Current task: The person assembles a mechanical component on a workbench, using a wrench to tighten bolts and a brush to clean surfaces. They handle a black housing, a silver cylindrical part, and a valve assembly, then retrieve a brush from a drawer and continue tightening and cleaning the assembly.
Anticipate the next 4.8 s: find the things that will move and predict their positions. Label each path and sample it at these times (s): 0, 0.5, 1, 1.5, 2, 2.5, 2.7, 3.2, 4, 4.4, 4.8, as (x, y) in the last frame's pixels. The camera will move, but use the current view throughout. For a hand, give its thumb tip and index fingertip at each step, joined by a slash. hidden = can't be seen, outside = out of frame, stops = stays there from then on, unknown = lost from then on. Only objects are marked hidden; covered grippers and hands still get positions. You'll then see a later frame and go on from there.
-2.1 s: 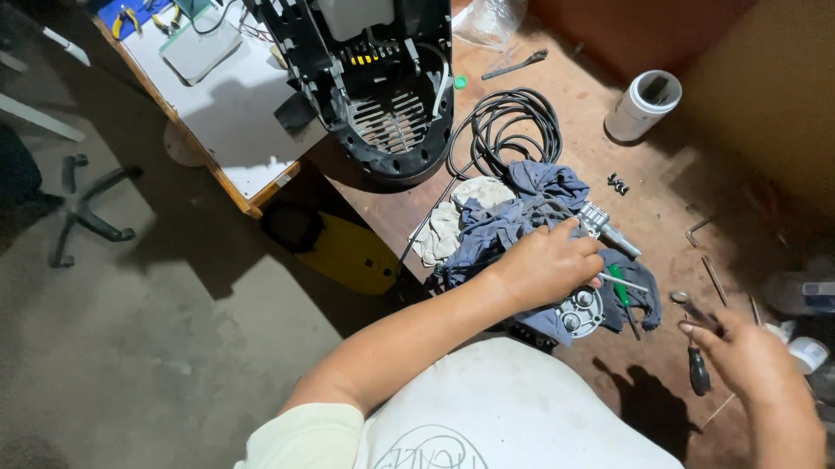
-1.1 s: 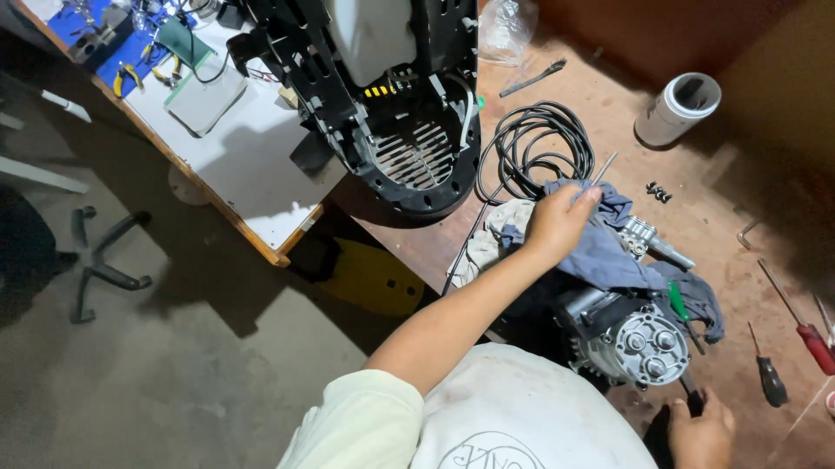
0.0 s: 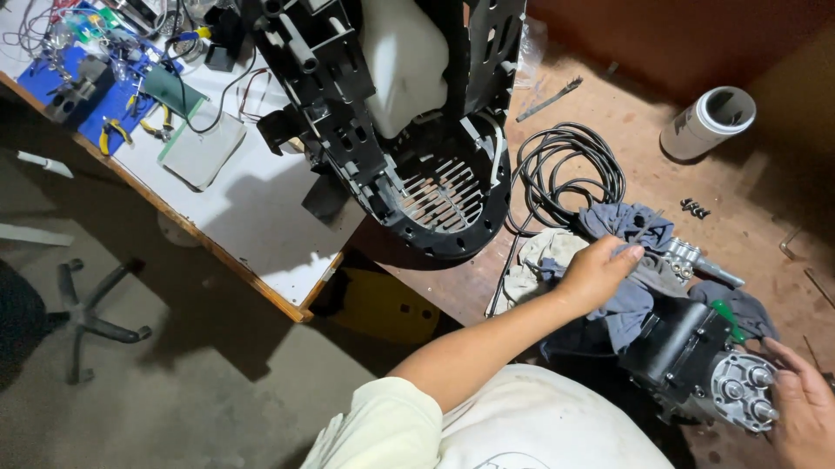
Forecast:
black and silver pump motor: (705, 365) (703, 369) (697, 363) (726, 358) (713, 362) (718, 357) stops
large stained blue-grey rag: (620, 297) (593, 263) (591, 281) (636, 284) (632, 290) (640, 292) (641, 290) (643, 294) (655, 320) (648, 298) (657, 291)
thin metal rod tool: (663, 255) (579, 124) (607, 244) (780, 377) (834, 385) (828, 392) (828, 395) (823, 400) (816, 402) stops
left hand: (639, 248)/(616, 267) (580, 145)/(581, 166) (590, 261)/(586, 259) (688, 374)/(691, 349) (667, 353)/(664, 358) (656, 355)/(656, 353) (657, 354)/(647, 352) (642, 357)/(641, 360) (681, 314)/(678, 317) (670, 328)/(687, 323) (670, 322)/(659, 324)
right hand: (780, 368)/(768, 343) (785, 374)/(757, 348) (774, 372)/(770, 343) (759, 361)/(724, 351) (812, 361)/(794, 353) (807, 365)/(793, 356) (808, 366)/(795, 357) (803, 369)/(790, 359) stops

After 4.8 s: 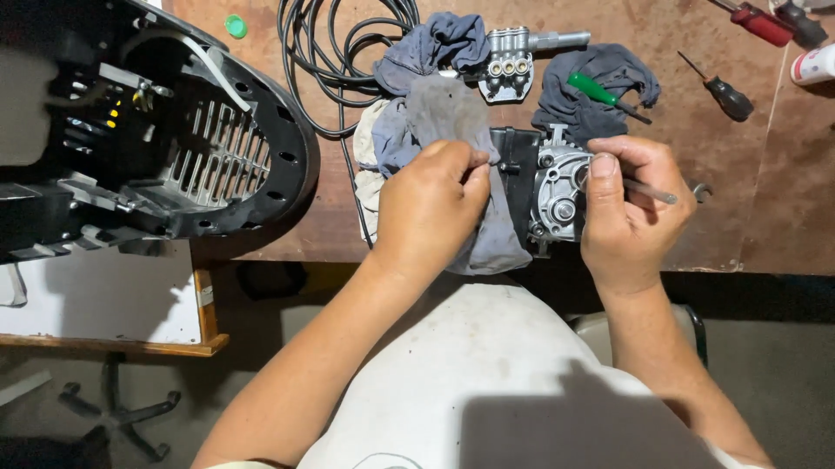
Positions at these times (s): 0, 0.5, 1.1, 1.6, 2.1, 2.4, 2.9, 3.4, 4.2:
large stained blue-grey rag: (450, 143) (462, 190) (466, 193) (446, 144) (437, 142) (436, 143) (435, 157) stops
left hand: (479, 171)/(473, 179) (491, 149)/(474, 137) (497, 154)/(474, 131) (489, 201)/(472, 186) (487, 209)/(468, 198) (489, 201)/(495, 191) (493, 225)/(497, 212) (483, 233)/(504, 196) (475, 204)/(485, 190)

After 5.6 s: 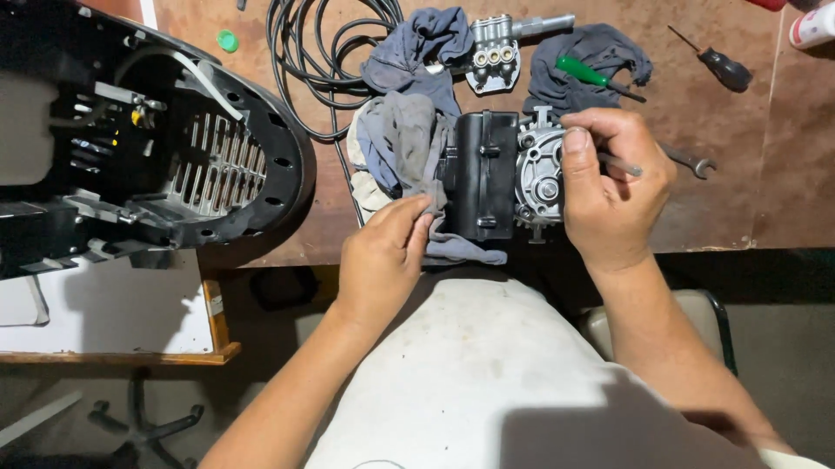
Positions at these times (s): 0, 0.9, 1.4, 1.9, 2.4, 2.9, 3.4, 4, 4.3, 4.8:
large stained blue-grey rag: (404, 154) (411, 162) (414, 172) (406, 155) (397, 144) (387, 143) (387, 139) (386, 138) (390, 137) (390, 144)
left hand: (426, 219)/(428, 201) (465, 233)/(462, 223) (461, 240)/(476, 231) (463, 227)/(472, 208) (456, 188)/(457, 178) (456, 170)/(440, 170) (451, 169)/(462, 150) (450, 185)/(462, 153) (454, 175)/(466, 148) (446, 195)/(443, 184)

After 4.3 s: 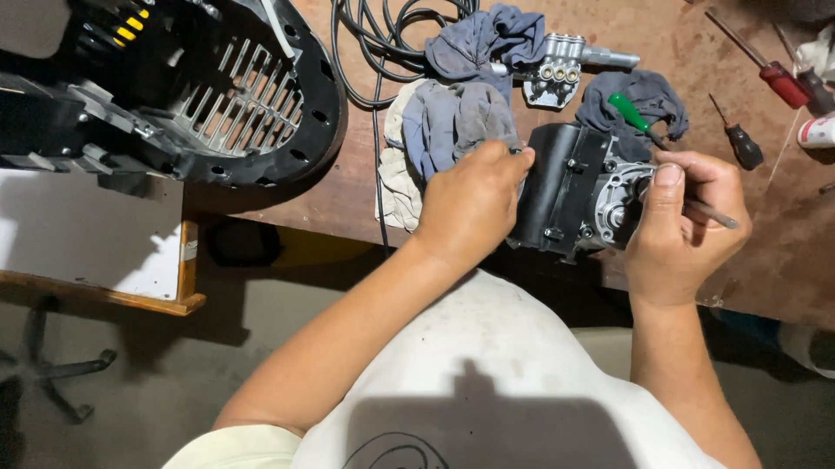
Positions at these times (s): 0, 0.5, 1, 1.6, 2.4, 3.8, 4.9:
large stained blue-grey rag: (457, 125) (459, 131) (455, 129) (457, 124) (456, 146) (454, 102) (527, 150)
thin metal rod tool: (705, 210) (700, 210) (699, 209) (700, 211) (703, 217) (772, 142) (670, 92)
left hand: (512, 180)/(530, 157) (497, 198)/(496, 186) (498, 190)/(502, 181) (511, 163)/(510, 155) (490, 233)/(486, 232) (604, 101)/(572, 113) outside/(825, 58)
right hand: (672, 167)/(665, 156) (671, 166)/(667, 158) (672, 168)/(664, 159) (673, 168)/(667, 158) (674, 171)/(667, 160) (716, 151)/(713, 137) outside/(772, 28)

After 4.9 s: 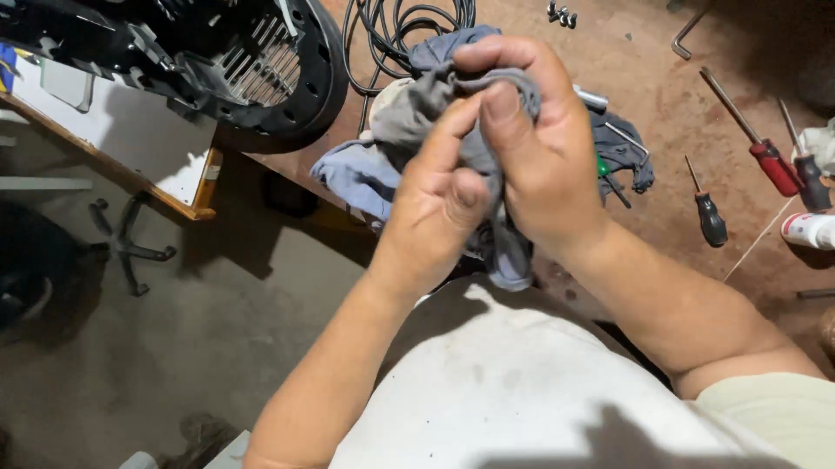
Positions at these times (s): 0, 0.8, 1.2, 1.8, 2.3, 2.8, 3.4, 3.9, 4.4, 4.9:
large stained blue-grey rag: (437, 150) (303, 128) (376, 103) (395, 107) stops
wooden drawer: hidden hidden hidden hidden hidden (251, 115) (251, 115) (249, 121) (212, 134) (184, 150)
left hand: (468, 187)/(498, 91) (247, 159)/(261, 123) (317, 192)/(320, 148) (305, 215)/(315, 197) (298, 339)/(300, 328) (248, 390)/(258, 382) (173, 354)/(186, 351) (217, 311)/(218, 313) (232, 319)/(231, 319) (213, 312)/(214, 312)
right hand: (497, 93)/(468, 61) (306, 331)/(262, 236) (296, 221)/(284, 195) (352, 360)/(360, 324) (270, 326)/(276, 301) (164, 333)/(179, 316) (138, 247)/(150, 234) (210, 148)/(204, 137) (172, 176)/(177, 166) (147, 207)/(163, 187)

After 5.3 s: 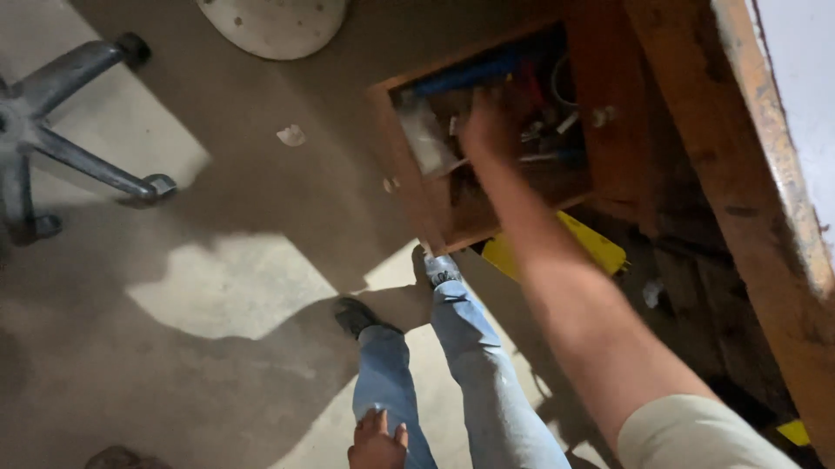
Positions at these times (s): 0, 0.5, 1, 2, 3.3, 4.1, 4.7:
paintbrush with dark handle: (457, 128) (499, 112) (563, 435) outside outside outside outside
left hand: (402, 421)/(381, 409) (404, 422)/(390, 408) outside/(510, 467) outside outside outside outside
right hand: (463, 112)/(475, 102) (516, 104)/(524, 98) (635, 414)/(649, 382) outside outside outside outside

